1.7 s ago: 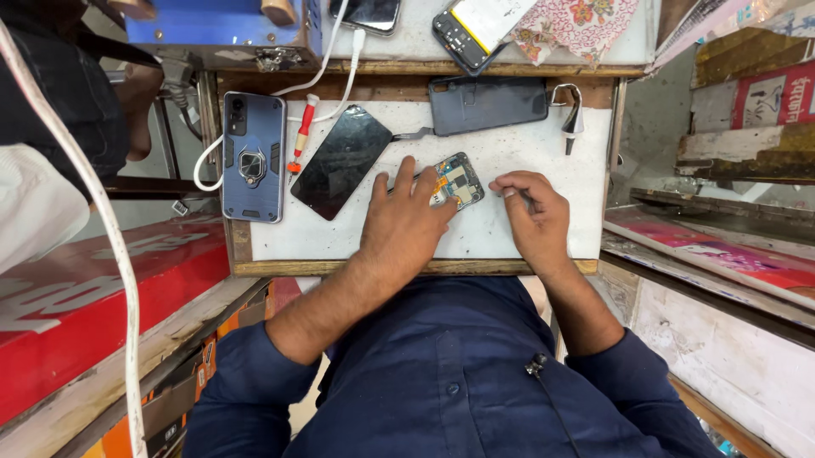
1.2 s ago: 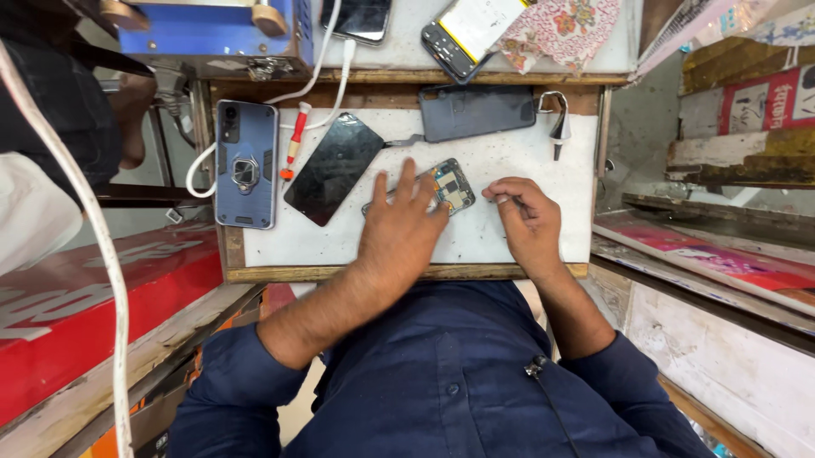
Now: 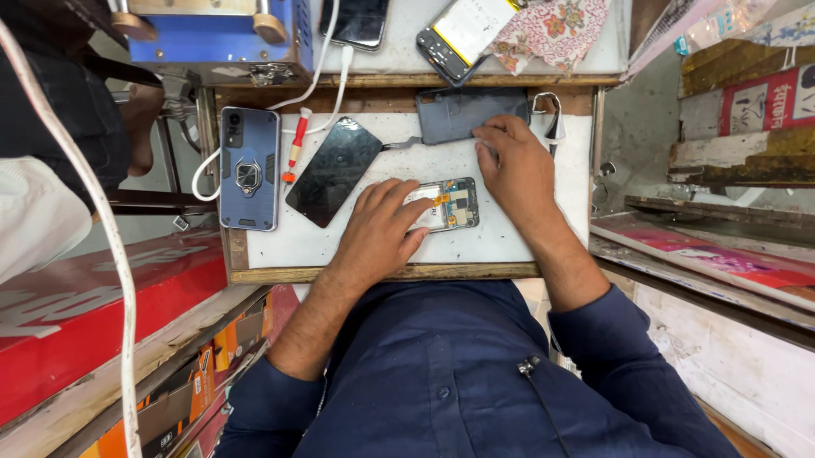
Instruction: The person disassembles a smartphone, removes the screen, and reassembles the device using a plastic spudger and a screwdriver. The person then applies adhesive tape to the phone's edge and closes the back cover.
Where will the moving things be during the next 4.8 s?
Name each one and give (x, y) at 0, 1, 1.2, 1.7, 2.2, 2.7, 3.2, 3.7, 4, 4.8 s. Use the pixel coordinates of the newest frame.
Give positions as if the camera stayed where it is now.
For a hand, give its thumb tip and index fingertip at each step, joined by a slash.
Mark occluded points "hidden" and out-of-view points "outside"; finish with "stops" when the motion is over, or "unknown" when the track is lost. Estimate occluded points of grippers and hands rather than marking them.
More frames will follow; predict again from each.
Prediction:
opened smartphone chassis: (428, 207) (428, 208) (428, 208) (428, 208) (428, 208) (428, 208) (427, 210) (451, 219) (453, 205) (449, 207)
blue phone back cover: (471, 113) (440, 150) stops
phone display panel with flex cable: (334, 172) (334, 172) (334, 172) (334, 172) (334, 172) (334, 172) (334, 172) (334, 172) (336, 167) (281, 205)
left hand: (426, 232)/(429, 201) (424, 175)/(418, 142) (425, 179)/(418, 155) (435, 165)/(419, 151) (370, 162)/(366, 156) (322, 190)/(305, 168) (396, 247)/(394, 201) (378, 223)/(357, 190) (342, 211)/(320, 174) (251, 206)/(243, 195)
right hand: (481, 149)/(478, 133) (481, 181)/(469, 173) (481, 182)/(469, 172) (484, 182)/(472, 174) (487, 187)/(474, 179) (496, 195)/(484, 184) (497, 217)/(471, 200) (486, 220)/(484, 206) (486, 204)/(483, 194) (464, 246)/(476, 157)

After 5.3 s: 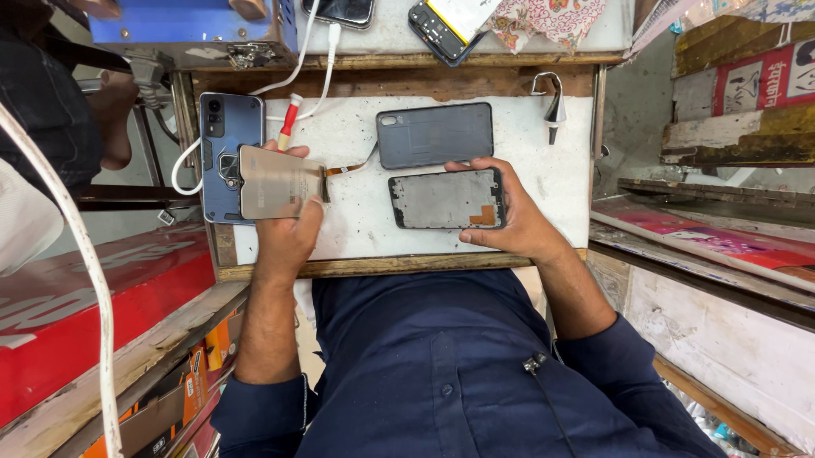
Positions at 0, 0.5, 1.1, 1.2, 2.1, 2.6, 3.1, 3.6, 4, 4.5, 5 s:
opened smartphone chassis: (447, 200) (446, 198) (447, 190) (448, 191) (462, 176) stops
phone display panel with flex cable: (281, 183) (241, 222) (295, 230) (292, 230) (386, 168) (400, 149) (407, 149) (412, 148) (407, 155) (413, 154) (398, 154)
left hand: (313, 200)/(279, 144) (309, 230)/(242, 172) (346, 244)/(301, 177) (340, 235)/(303, 179) (391, 198)/(354, 142) (408, 220)/(398, 213) (413, 216)/(407, 214) (418, 218)/(412, 213) (413, 216)/(400, 189) (415, 217)/(411, 197) (411, 217)/(407, 205)
right hand: (460, 240)/(469, 163) (461, 239)/(469, 164) (471, 221)/(478, 151) (479, 209)/(483, 151) (437, 225)/(429, 197) (436, 218)/(432, 187) (437, 219)/(435, 189) (437, 216)/(440, 189) (434, 218)/(438, 193) (432, 214)/(429, 202) (431, 213)/(426, 201)

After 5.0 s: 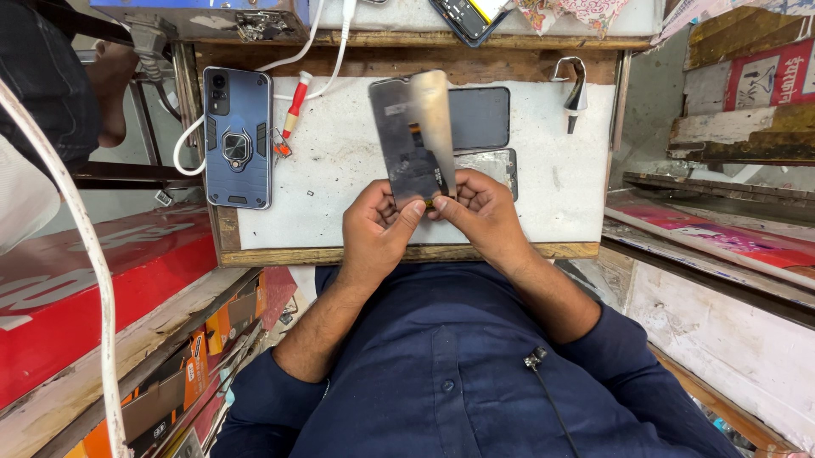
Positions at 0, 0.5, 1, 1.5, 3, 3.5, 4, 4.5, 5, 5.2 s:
opened smartphone chassis: (479, 163) (479, 163) (479, 163) (461, 181) (459, 186) (453, 188) (483, 185) (445, 188) (460, 182) (454, 187)
phone display panel with flex cable: (414, 139) (400, 160) (345, 159) (349, 172) (372, 186) (386, 189) (429, 190) (378, 167) (390, 175) (391, 170)
left hand: (419, 205)/(415, 193) (397, 224)/(403, 180) (383, 225)/(347, 171) (367, 225)/(334, 171) (367, 225)/(351, 178) (377, 228)/(365, 178) (416, 232)/(415, 182) (384, 218)/(363, 164) (388, 233)/(368, 171) (395, 228)/(367, 163)
right hand: (439, 201)/(434, 189) (442, 210)/(431, 196) (480, 192)/(472, 169) (503, 208)/(506, 160) (498, 221)/(514, 165) (496, 223)/(512, 164) (499, 226)/(514, 159) (475, 227)/(483, 137) (488, 221)/(502, 132) (484, 227)/(496, 139)

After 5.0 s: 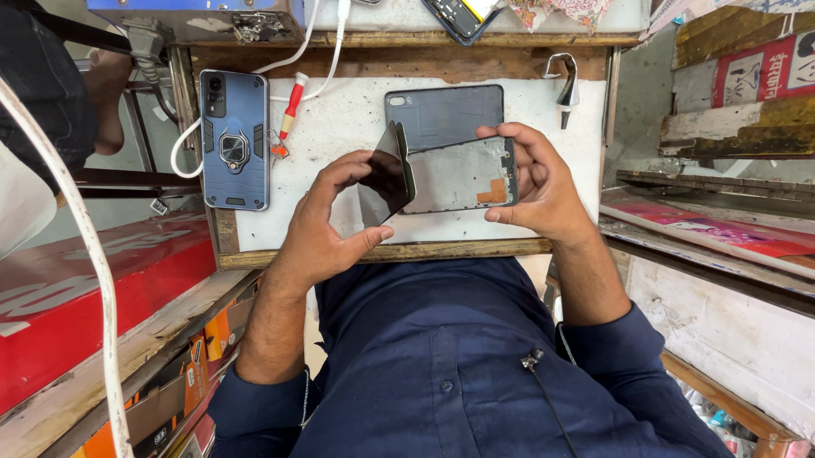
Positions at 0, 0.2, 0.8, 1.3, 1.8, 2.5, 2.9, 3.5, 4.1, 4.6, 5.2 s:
opened smartphone chassis: (458, 176) (451, 181) (449, 186) (489, 187) hidden hidden (438, 193) (424, 182) stops
phone display panel with flex cable: (387, 174) (388, 170) (387, 174) (438, 196) (441, 195) (441, 193) (438, 197) hidden hidden hidden hidden
left hand: (387, 232)/(366, 170) (393, 227)/(364, 162) (401, 228)/(373, 169) (425, 246)/(427, 190) (429, 245)/(430, 189) (430, 233)/(430, 189) (413, 207)/(407, 193) (418, 236)/(442, 225) (374, 222)/(378, 200) (389, 229)/(394, 203) (389, 226)/(393, 201)
right hand: (486, 218)/(497, 130) (482, 224)/(491, 136) (477, 227)/(483, 135) (472, 234)/(471, 145) (472, 235)/(469, 143) (487, 191)/(473, 147) (485, 196)/(479, 176) (492, 206)/(474, 202) (436, 222)/(419, 200) (415, 253)/(407, 203) (421, 251)/(418, 201)

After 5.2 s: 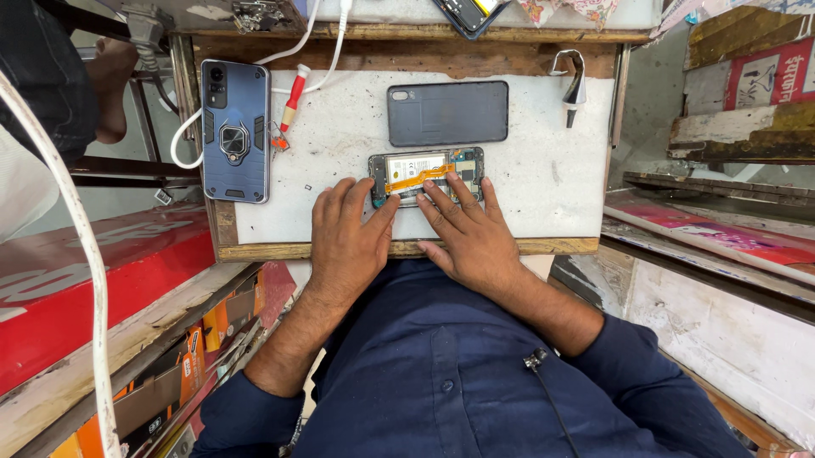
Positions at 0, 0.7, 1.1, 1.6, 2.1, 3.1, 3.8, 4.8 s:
blue phone back cover: (448, 113) (448, 113) (448, 113) (446, 113) (432, 102) (327, 116) (409, 140) (429, 177)
left hand: (390, 222)/(395, 197) (355, 194)/(349, 168) (296, 158)/(283, 139) (423, 149)/(421, 70) (395, 121)/(388, 98) (340, 131)/(309, 104) (378, 152)/(388, 134) (417, 214)/(424, 175)
right hand: (422, 248)/(420, 198) (423, 243)/(425, 193) (428, 244)/(429, 194) (429, 236)/(428, 192) (427, 236)/(425, 192) (429, 233)/(426, 190) (429, 232)/(427, 192) (494, 224)/(484, 207)

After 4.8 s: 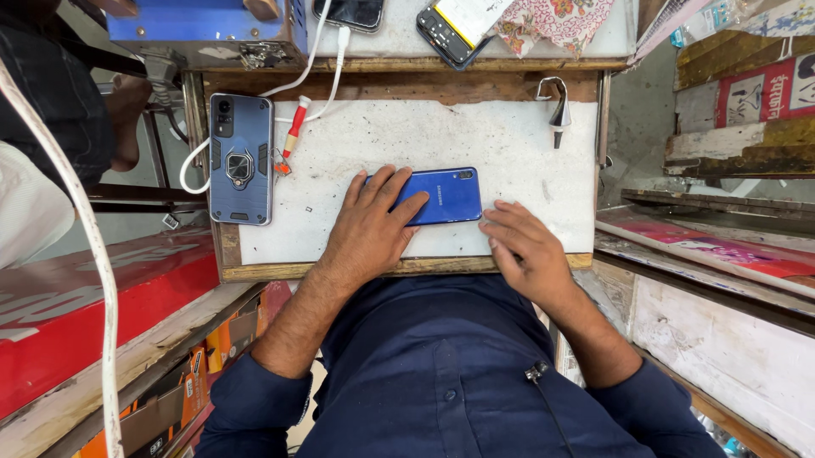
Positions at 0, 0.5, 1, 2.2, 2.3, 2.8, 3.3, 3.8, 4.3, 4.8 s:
blue phone back cover: (427, 197) (425, 197) (422, 198) (429, 205) (430, 205) (433, 192) (423, 172) (425, 202) stops
left hand: (416, 233)/(422, 195) (418, 235)/(425, 203) (351, 189)/(344, 150) (401, 245)/(393, 204) (404, 244)/(393, 203) (398, 217)/(385, 190) (383, 182)/(380, 182) (399, 239)/(389, 198) (401, 248)/(398, 208) (405, 246)/(401, 209)
right hand: (491, 242)/(481, 225) (487, 228)/(483, 207) (477, 217)/(477, 190) (483, 217)/(479, 191) (484, 215)/(481, 190) (497, 192)/(488, 171) (490, 182)/(487, 154) (496, 187)/(479, 162) (491, 198)/(475, 189) (469, 234)/(475, 199)

